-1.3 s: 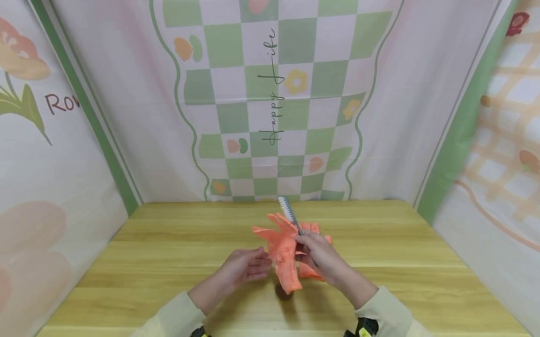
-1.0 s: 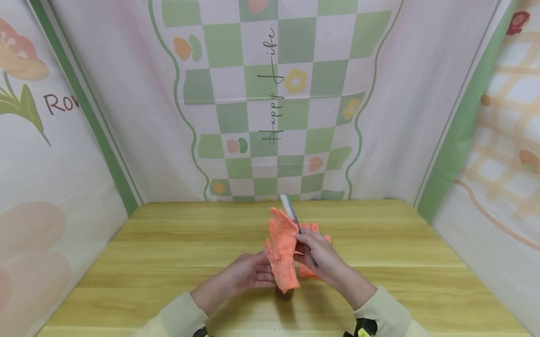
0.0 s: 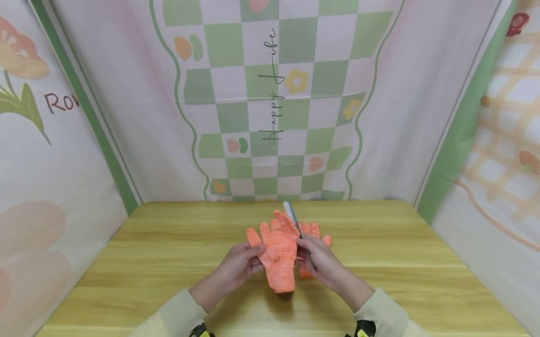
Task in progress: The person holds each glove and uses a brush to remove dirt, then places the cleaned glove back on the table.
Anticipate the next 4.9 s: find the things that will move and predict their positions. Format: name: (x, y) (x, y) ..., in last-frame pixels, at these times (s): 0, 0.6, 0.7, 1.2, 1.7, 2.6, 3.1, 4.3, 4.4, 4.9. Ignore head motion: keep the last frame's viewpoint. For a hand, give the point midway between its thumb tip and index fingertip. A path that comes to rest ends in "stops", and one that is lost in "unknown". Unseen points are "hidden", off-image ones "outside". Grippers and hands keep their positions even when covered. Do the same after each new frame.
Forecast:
orange knit glove: (278, 252) (279, 253) (279, 253) (273, 257) (270, 255) (267, 257) (267, 260) (268, 260) (268, 257) (264, 254)
blue-gray cleaning brush: (298, 230) (300, 231) (303, 230) (306, 228) (297, 242) (292, 256) (293, 259) (291, 264) (292, 264) (297, 262)
right hand: (305, 239) (309, 242) (311, 243) (316, 245) (312, 258) (310, 273) (312, 273) (315, 276) (316, 276) (322, 275)

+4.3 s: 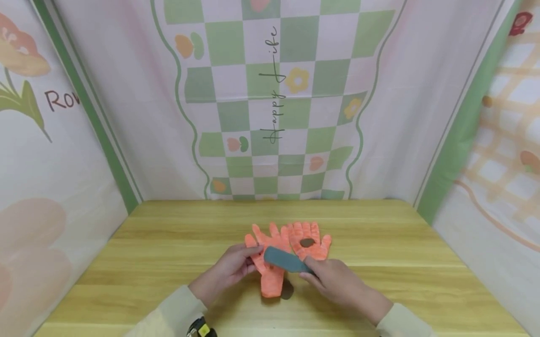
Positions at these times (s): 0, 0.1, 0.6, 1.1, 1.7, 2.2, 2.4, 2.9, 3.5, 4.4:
orange knit glove: (268, 259) (268, 257) (265, 253) (262, 244) stops
blue-gray cleaning brush: (291, 263) (293, 263) (298, 261) (308, 252) (292, 248) (287, 253) (290, 255) (295, 255) (307, 249) (291, 254)
left hand: (276, 247) (275, 247) (275, 246) (268, 238) (271, 239) (271, 238) (272, 240) (276, 243) (273, 240) (271, 238)
right hand: (316, 276) (316, 275) (322, 274) (327, 266) (315, 262) (309, 267) (313, 268) (320, 267) (329, 262) (315, 268)

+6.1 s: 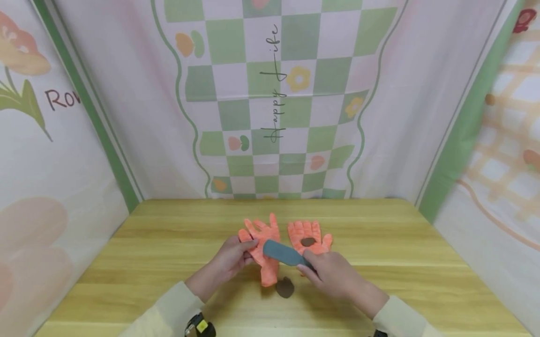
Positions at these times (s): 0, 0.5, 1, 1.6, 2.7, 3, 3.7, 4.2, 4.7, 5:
blue-gray cleaning brush: (289, 256) (301, 258) (296, 247) (295, 254) (288, 256) (289, 260) (305, 254) (290, 251) (292, 255) (297, 258)
right hand: (314, 268) (325, 269) (320, 262) (319, 268) (313, 269) (314, 273) (329, 267) (315, 264) (317, 268) (323, 270)

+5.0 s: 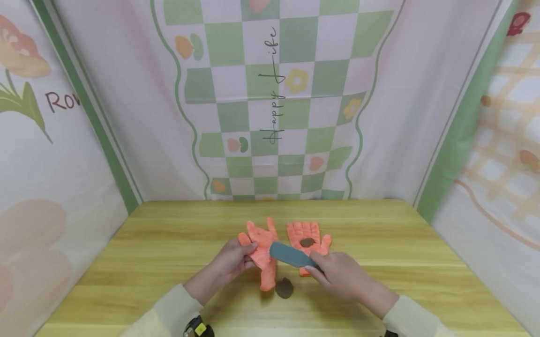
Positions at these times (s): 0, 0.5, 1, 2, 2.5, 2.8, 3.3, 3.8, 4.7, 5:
orange knit glove: (263, 252) (264, 255) (261, 250) (256, 246) (252, 243) (250, 243) (257, 242) (257, 241) (252, 242) (251, 242)
blue-gray cleaning brush: (296, 258) (293, 250) (291, 255) (316, 249) (320, 252) (321, 252) (321, 253) stops
left hand: (271, 241) (271, 243) (270, 240) (260, 235) (256, 232) (257, 230) (263, 229) (261, 228) (255, 231) (255, 232)
right hand: (322, 270) (318, 264) (315, 267) (340, 263) (344, 265) (345, 265) (345, 266) (343, 269) stops

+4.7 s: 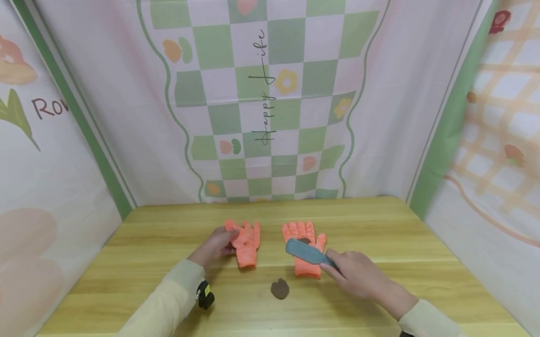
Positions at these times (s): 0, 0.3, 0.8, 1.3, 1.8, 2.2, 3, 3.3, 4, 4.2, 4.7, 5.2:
blue-gray cleaning brush: (312, 255) (312, 255) (311, 255) (311, 255) (317, 254) (324, 253) (341, 251) (344, 251) (348, 252) stops
left hand: (250, 232) (250, 233) (240, 231) (238, 229) (241, 227) (249, 223) (283, 235) (291, 240) (296, 243) stops
right hand: (336, 268) (336, 268) (335, 267) (336, 267) (340, 266) (348, 265) (364, 265) (367, 265) (371, 266) stops

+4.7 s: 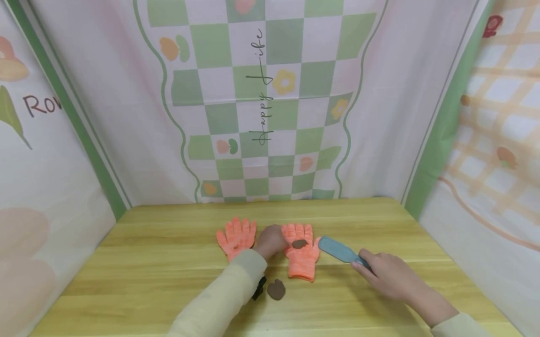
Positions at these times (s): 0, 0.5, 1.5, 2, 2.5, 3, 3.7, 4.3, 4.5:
orange knit glove: (301, 251) (301, 250) (296, 248) (299, 252) (301, 256) (300, 255) (289, 250) (284, 244) (284, 244)
blue-gray cleaning brush: (345, 253) (345, 253) (341, 253) (341, 252) (342, 252) (340, 252) (331, 251) (320, 248) (316, 248)
left hand: (296, 245) (295, 243) (295, 240) (298, 243) (301, 244) (299, 242) (291, 237) stops
right hand: (368, 267) (369, 267) (364, 266) (363, 265) (365, 266) (362, 266) (354, 263) (342, 261) (340, 260)

